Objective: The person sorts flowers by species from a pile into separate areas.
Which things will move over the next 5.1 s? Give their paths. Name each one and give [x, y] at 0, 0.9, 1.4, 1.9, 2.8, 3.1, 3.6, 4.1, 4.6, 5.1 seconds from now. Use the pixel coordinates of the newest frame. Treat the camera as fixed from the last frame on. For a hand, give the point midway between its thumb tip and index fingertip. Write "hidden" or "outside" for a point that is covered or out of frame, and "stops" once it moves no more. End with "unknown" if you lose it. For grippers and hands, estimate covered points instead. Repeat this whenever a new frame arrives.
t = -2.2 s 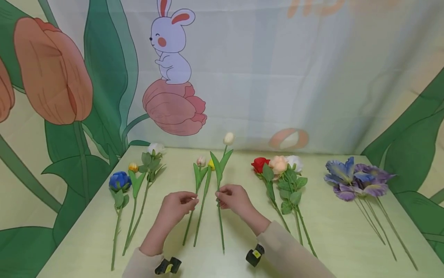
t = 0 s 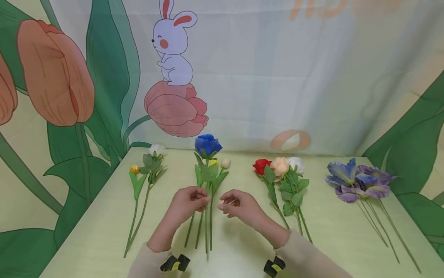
blue rose: [207, 181] [259, 183] [292, 199] [295, 202] [299, 203] stops
white rose: [149, 186] [149, 186] [149, 186] [148, 187] [198, 172] [229, 169] [249, 180] [286, 197] [287, 204] [288, 204]
left hand: [208, 194] [192, 193] [146, 206] [145, 209] [199, 202] [227, 207] [235, 217] [168, 200] unknown
right hand: [220, 198] [258, 201] [290, 214] [292, 215] [240, 192] [230, 185] [246, 197] [285, 214] [290, 223] [292, 221]

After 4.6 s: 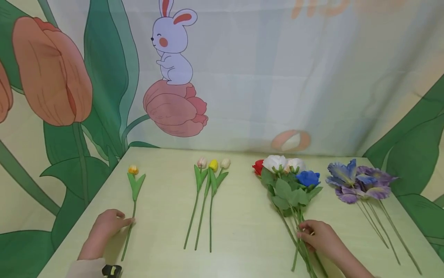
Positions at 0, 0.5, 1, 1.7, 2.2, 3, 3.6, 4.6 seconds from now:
orange-yellow tulip: [135, 203] [134, 203] [134, 203] [145, 191] [173, 179] [221, 178] [219, 192] [220, 208]
right hand: [291, 224] [292, 222] [293, 211] [282, 201] [258, 197] [222, 177] [219, 186] [243, 192]

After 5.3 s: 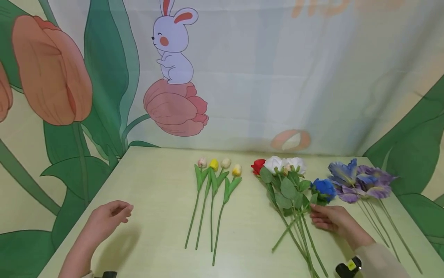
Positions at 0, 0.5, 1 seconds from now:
blue rose: [307, 208] [305, 201] [298, 196]
right hand: [302, 203] [304, 190] [299, 181]

